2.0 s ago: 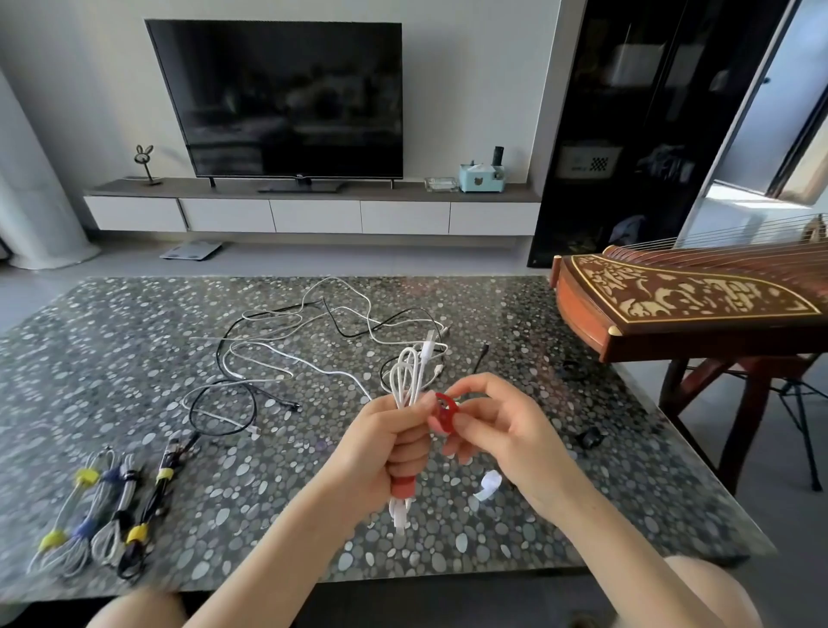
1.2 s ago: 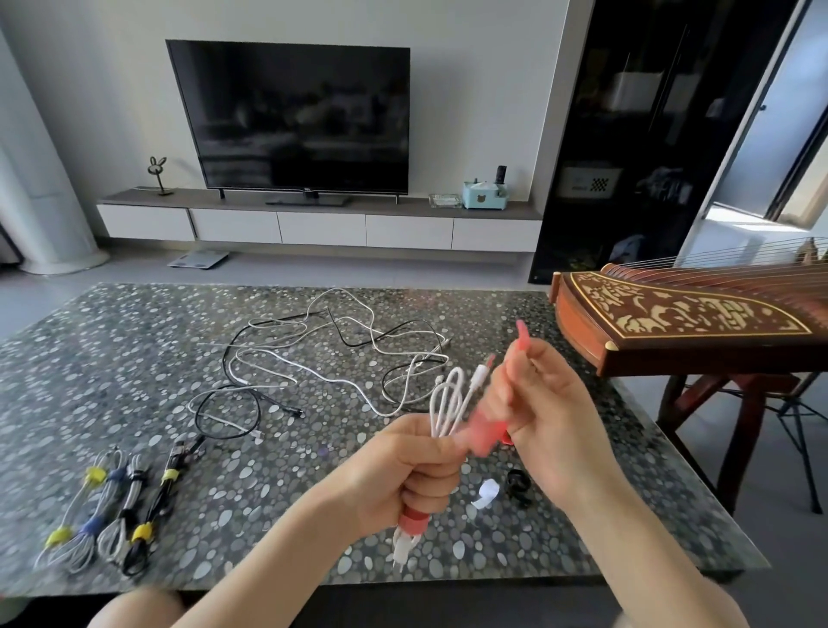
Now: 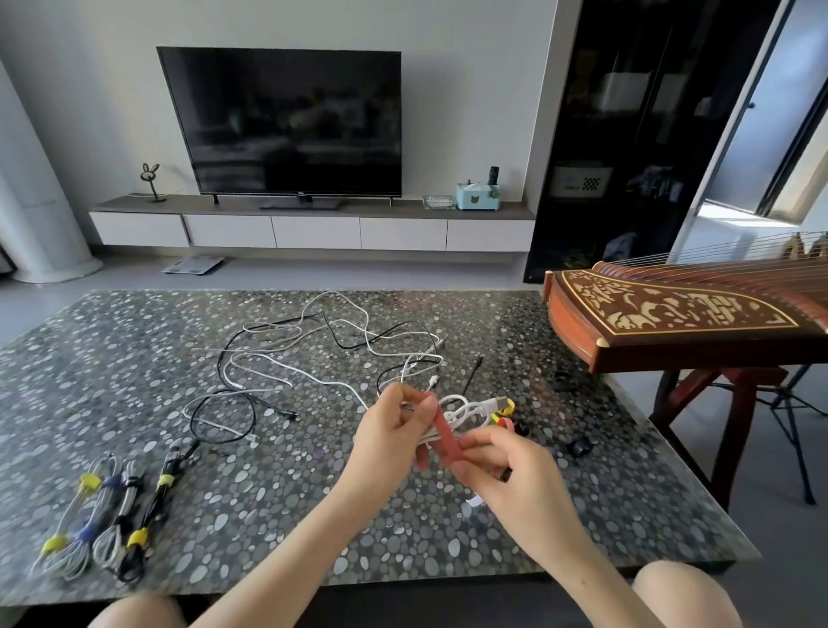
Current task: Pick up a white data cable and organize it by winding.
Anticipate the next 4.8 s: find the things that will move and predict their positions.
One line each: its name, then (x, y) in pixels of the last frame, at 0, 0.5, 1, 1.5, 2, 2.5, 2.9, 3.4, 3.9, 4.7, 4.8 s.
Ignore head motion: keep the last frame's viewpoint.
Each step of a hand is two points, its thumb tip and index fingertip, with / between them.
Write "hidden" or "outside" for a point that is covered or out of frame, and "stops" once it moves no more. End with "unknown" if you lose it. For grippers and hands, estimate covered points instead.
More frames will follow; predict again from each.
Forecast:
coiled white data cable: (433, 430) (457, 454) (471, 464) (457, 479) (446, 483) (452, 484) (457, 502) (446, 479) (431, 476) (443, 464) (448, 467)
red velcro cable tie: (445, 434) (460, 456) (474, 442) (448, 474) (436, 481) (442, 467) (450, 456) (439, 442) (449, 448) (464, 442) (463, 413)
left hand: (433, 396)/(434, 409) (466, 430)/(466, 447) (464, 442)/(464, 455) (451, 456)/(454, 466) (440, 454)/(444, 469) (436, 458)/(443, 477) (438, 485)/(431, 501) (441, 465)/(434, 491) (440, 477)/(437, 489) (464, 461)/(449, 453) (474, 459)/(466, 451)
right hand: (446, 464)/(445, 449) (469, 452)/(455, 462) (479, 423)/(484, 401) (455, 442)/(448, 451) (451, 452)/(442, 474) (442, 436)/(445, 453) (452, 389)/(455, 409) (417, 420)/(428, 403) (442, 433)/(454, 456) (453, 422)/(466, 452) (455, 418)/(473, 447)

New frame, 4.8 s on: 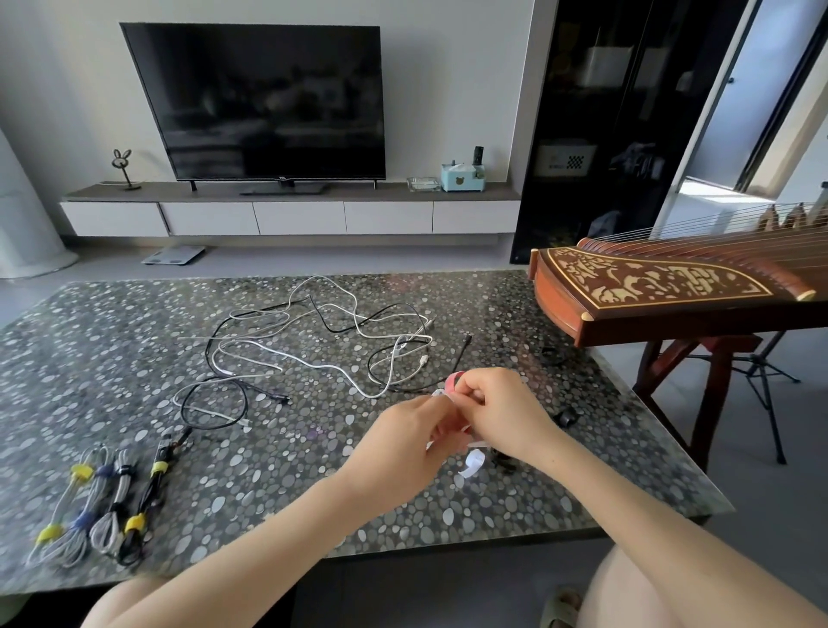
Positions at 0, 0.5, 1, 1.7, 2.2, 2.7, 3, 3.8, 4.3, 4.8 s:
coiled white data cable: (440, 438) (484, 440) (488, 436) (459, 453) (436, 427) (422, 417) (412, 423) (441, 415) (423, 413) (415, 431)
red velcro cable tie: (453, 386) (476, 419) (486, 431) (478, 418) (471, 411) (467, 396) (455, 408) (463, 399) (449, 391) (439, 403)
left hand: (464, 429)/(457, 422) (475, 413)/(475, 416) (486, 425)/(480, 415) (458, 415)/(471, 424) (454, 400)/(453, 408) (441, 388)/(438, 400) (429, 402)/(423, 409) (466, 415)/(451, 426) (443, 394)/(441, 401) (430, 405)/(437, 406)
right hand: (446, 391)/(464, 418) (470, 394)/(480, 423) (486, 401)/(490, 420) (477, 418)/(479, 418) (480, 415)/(477, 421) (462, 404)/(462, 413) (462, 423)/(471, 457) (465, 356)/(439, 378) (452, 391)/(435, 400) (439, 417)/(446, 450)

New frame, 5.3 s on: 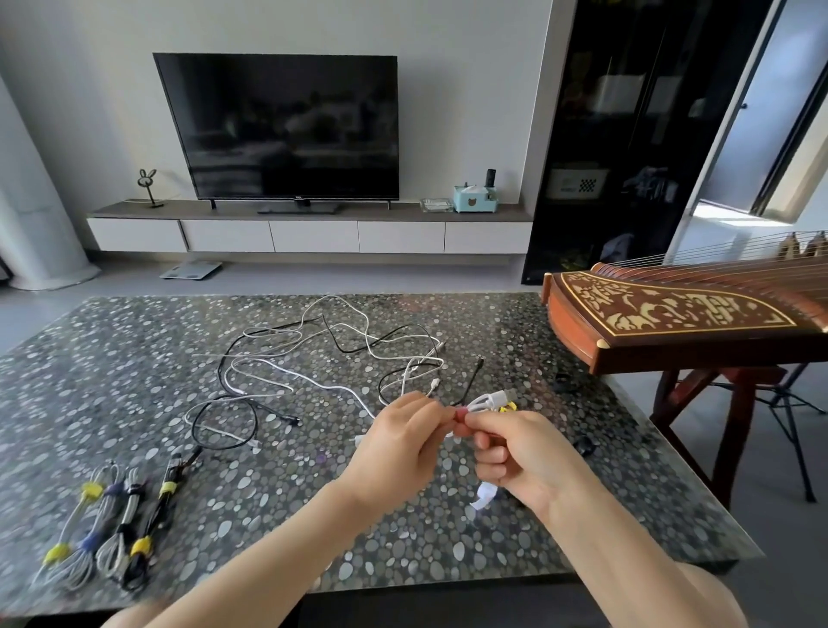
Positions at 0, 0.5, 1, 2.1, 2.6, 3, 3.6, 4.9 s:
coiled white data cable: (446, 427) (425, 423) (434, 427) (455, 402) (457, 413) (456, 417) (447, 438) (384, 447)
red velcro cable tie: (461, 416) (447, 391) (447, 388) (480, 383) (476, 388) (473, 388) (471, 413) (397, 421)
left hand: (441, 414)/(446, 418) (448, 404)/(435, 414) (442, 390)/(454, 390) (408, 369)/(427, 385) (451, 431)/(459, 452) (453, 456)/(472, 452) (427, 449)/(420, 439) (356, 468)/(379, 461)
right hand: (460, 420)/(452, 425) (539, 370)/(518, 390) (456, 387)/(447, 397) (483, 373)/(468, 392) (479, 372)/(461, 388) (479, 374)/(459, 391) (473, 408)/(459, 421) (401, 416)/(387, 426)

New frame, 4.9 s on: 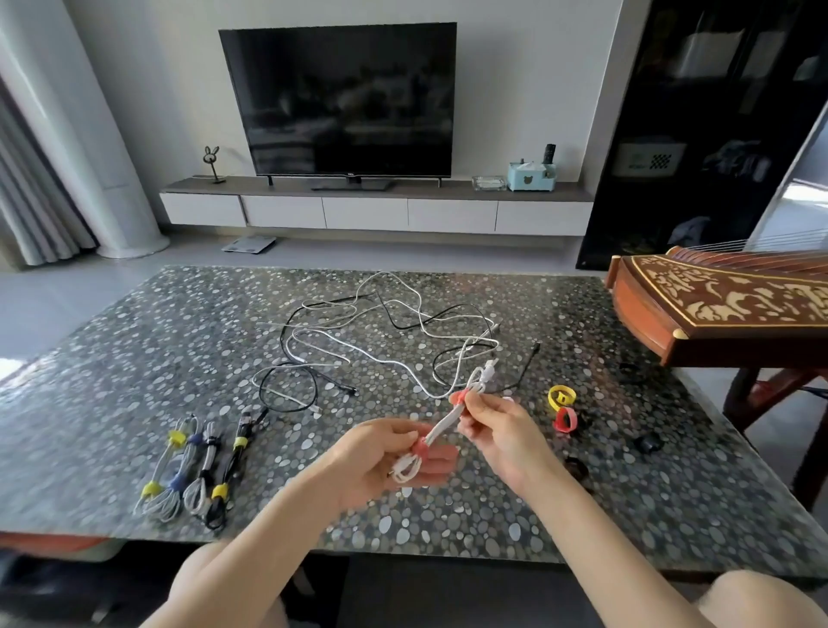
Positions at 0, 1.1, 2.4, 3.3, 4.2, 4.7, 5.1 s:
coiled white data cable: (444, 423) (193, 446) (215, 453) stops
red velcro cable tie: (459, 399) (219, 413) (221, 446) stops
white data cable: (392, 363) (392, 363) (387, 386) (439, 214) (503, 316) (435, 343) (424, 348)
left hand: (416, 442)/(438, 436) (236, 446)/(224, 460) (419, 398)/(426, 395) (348, 250)/(351, 275) (402, 300)/(406, 307) (332, 233)/(366, 261) (338, 248)/(405, 271)
right hand: (462, 394)/(448, 403) (273, 415)/(282, 415) (427, 450)/(445, 424) (464, 282)/(482, 298) (498, 228)/(487, 237) (419, 321)/(421, 332) (415, 323)/(407, 341)

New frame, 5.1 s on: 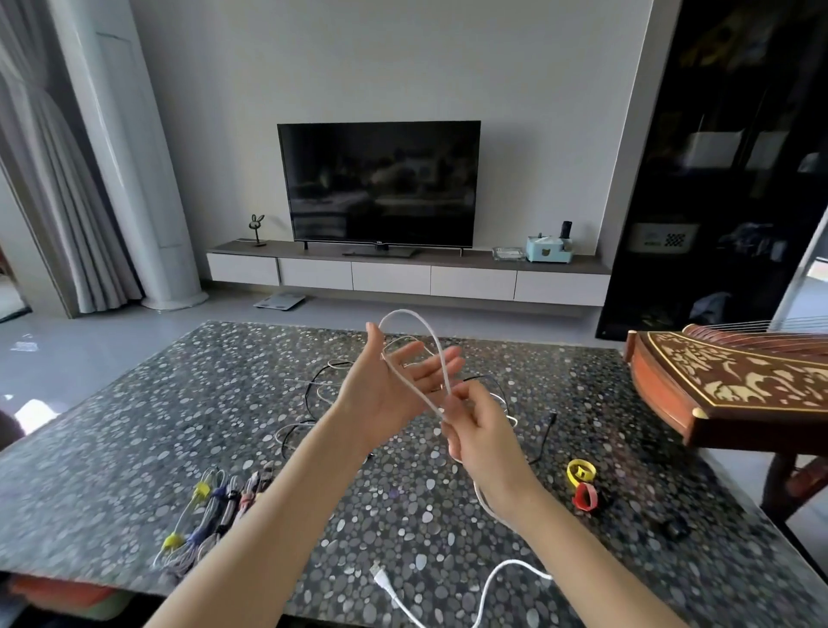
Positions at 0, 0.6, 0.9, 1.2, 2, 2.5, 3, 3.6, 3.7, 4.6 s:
white data cable: (449, 414) (419, 423) (429, 410) (439, 400) (430, 385) (376, 404) (448, 462) (452, 495) (458, 497) (442, 515)
left hand: (377, 319)/(434, 341) (349, 275)/(370, 312) (450, 323)/(449, 373) (474, 413)/(476, 394) (425, 325)/(429, 343) (360, 339)/(369, 356) (481, 400)/(476, 462) (502, 487)/(486, 520) (508, 500)/(480, 522) (492, 536)/(508, 510)
right hand: (442, 390)/(434, 407) (465, 471)/(457, 493) (445, 377)/(456, 370) (434, 354)/(448, 361) (449, 421)/(420, 442) (509, 493)/(480, 469) (474, 443)/(476, 440) (508, 487)/(473, 423) (509, 472)/(482, 449) (508, 534)/(524, 579)

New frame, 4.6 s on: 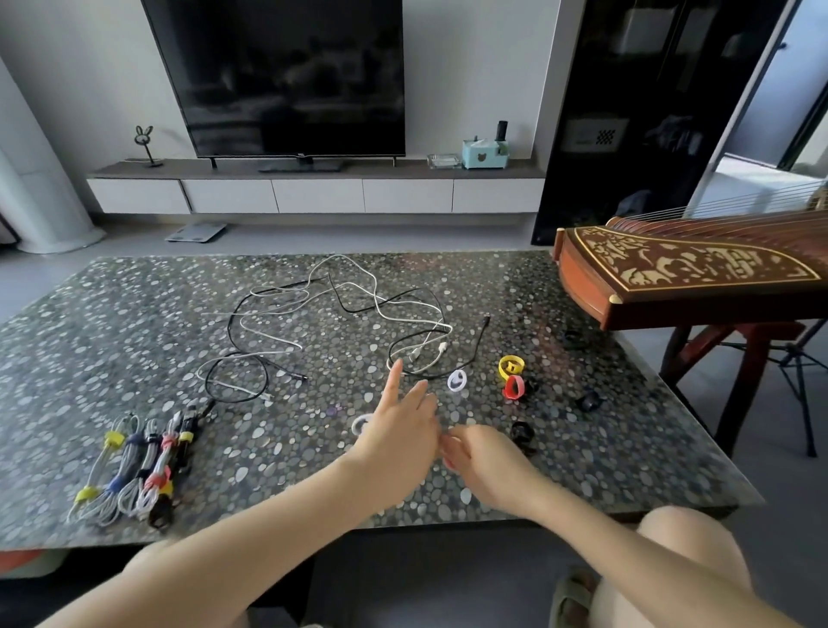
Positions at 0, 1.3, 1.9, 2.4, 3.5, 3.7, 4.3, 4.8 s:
white data cable: (366, 425) (395, 434) (395, 417) (392, 413) (392, 383) (398, 383) (419, 396) (426, 400)
white velcro cable tie: hidden (469, 424) (445, 394) (428, 414) (432, 368) (442, 383) (465, 363) (459, 376)
left hand: (423, 435)/(438, 410) (400, 401)/(407, 417) (411, 383)/(399, 398) (418, 383)/(410, 403) (398, 342)/(411, 354) (409, 348)/(412, 365) (439, 359)/(422, 386) (447, 363)/(440, 385)
right hand: (436, 431)/(451, 468) (470, 414)/(473, 423) (440, 405)/(436, 413) (428, 431)/(428, 410) (455, 387)/(446, 384) (470, 396)/(456, 394) (467, 340)/(457, 330) (452, 347)/(445, 339)

